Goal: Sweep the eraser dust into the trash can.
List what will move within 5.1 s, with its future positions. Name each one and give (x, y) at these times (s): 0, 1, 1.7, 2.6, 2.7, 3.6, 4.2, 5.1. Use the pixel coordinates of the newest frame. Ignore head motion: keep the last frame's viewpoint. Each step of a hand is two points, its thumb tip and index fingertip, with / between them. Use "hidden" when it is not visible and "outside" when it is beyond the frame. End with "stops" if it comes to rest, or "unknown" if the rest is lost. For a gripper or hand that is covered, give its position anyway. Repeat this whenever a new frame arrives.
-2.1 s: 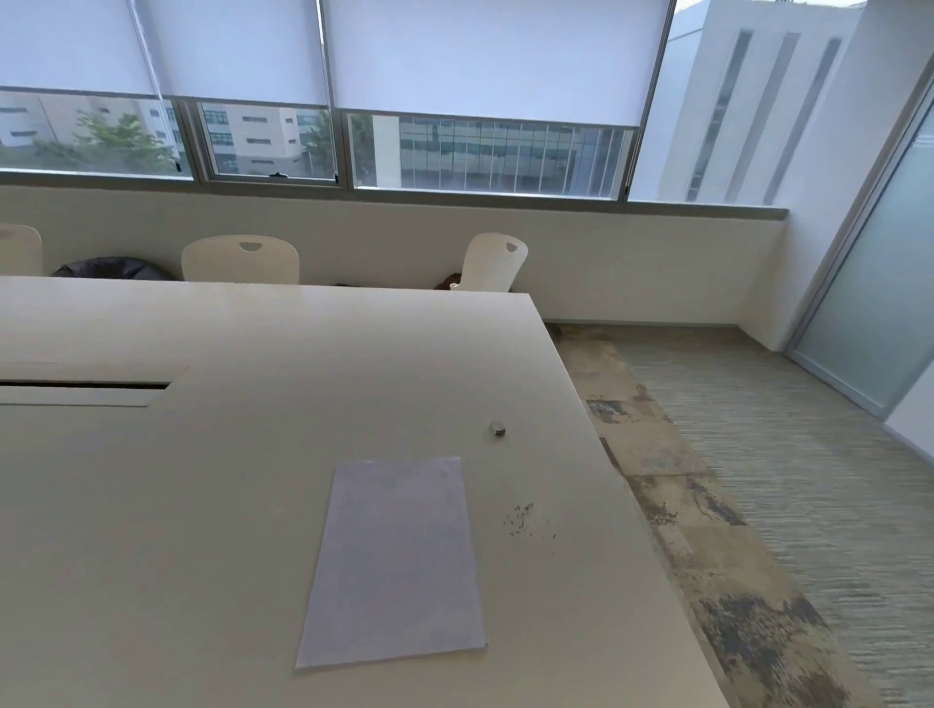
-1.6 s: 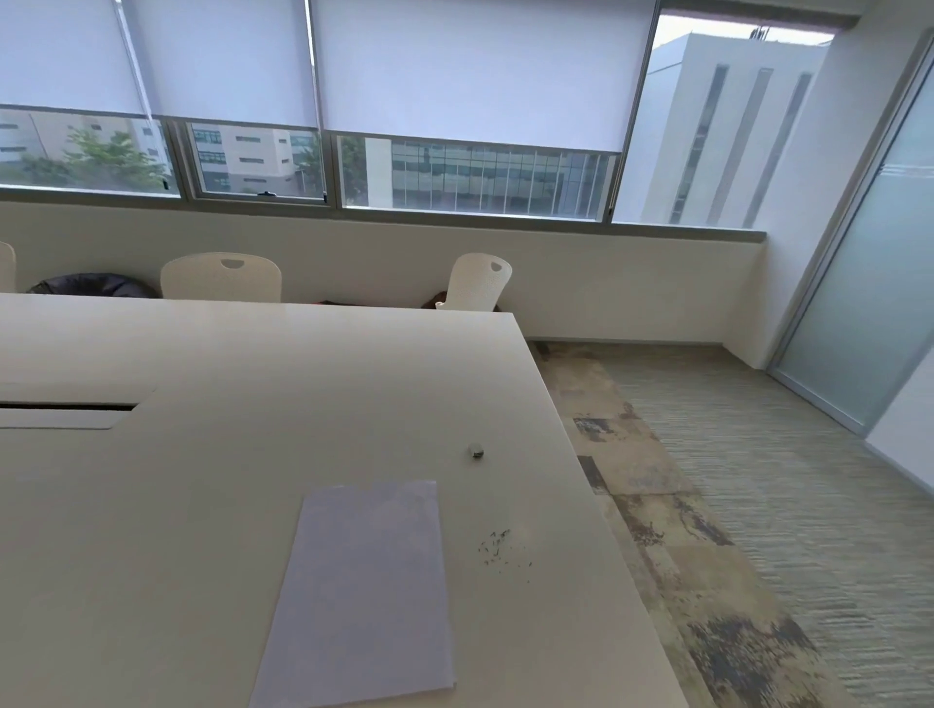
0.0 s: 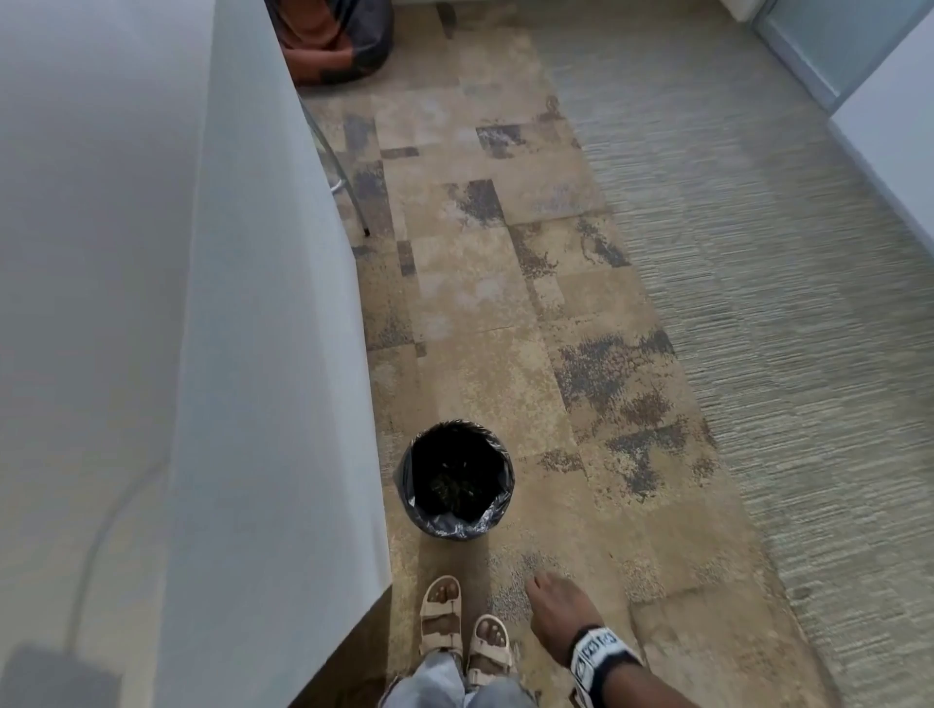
trash can with black liner: (455, 480) hidden hidden hidden hidden (350, 484) (361, 461) (363, 475)
dark eraser dust: outside outside outside outside outside outside (66, 422) hidden

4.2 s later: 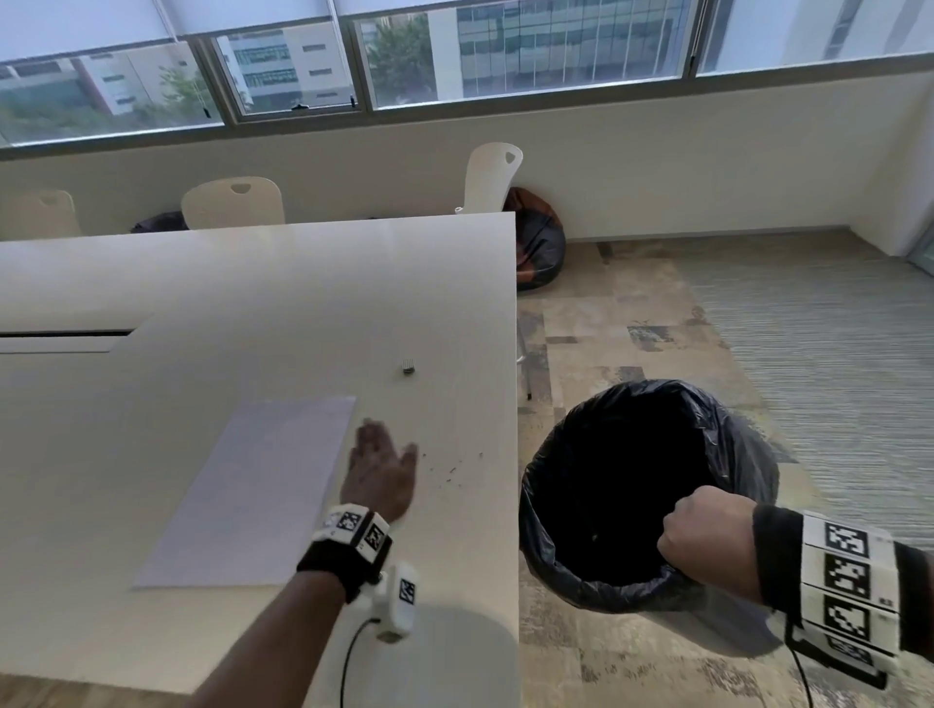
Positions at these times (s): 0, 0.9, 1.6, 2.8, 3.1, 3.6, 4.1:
trash can with black liner: (649, 508) (652, 515) (654, 522) (658, 510) (668, 513) (665, 524) (666, 531)
dark eraser dust: (454, 469) hidden (484, 464) (487, 469) (496, 465) (493, 465) hidden
left hand: (419, 447)/(383, 426) (494, 446)/(473, 413) (454, 463)/(418, 440) (470, 481)/(413, 472) (564, 497)/(523, 454) (602, 527)/(567, 481) (552, 481)/(518, 449)
right hand: (679, 539)/(682, 540) (746, 609)/(734, 583) (678, 546)/(680, 545) (681, 538)/(681, 536) stops

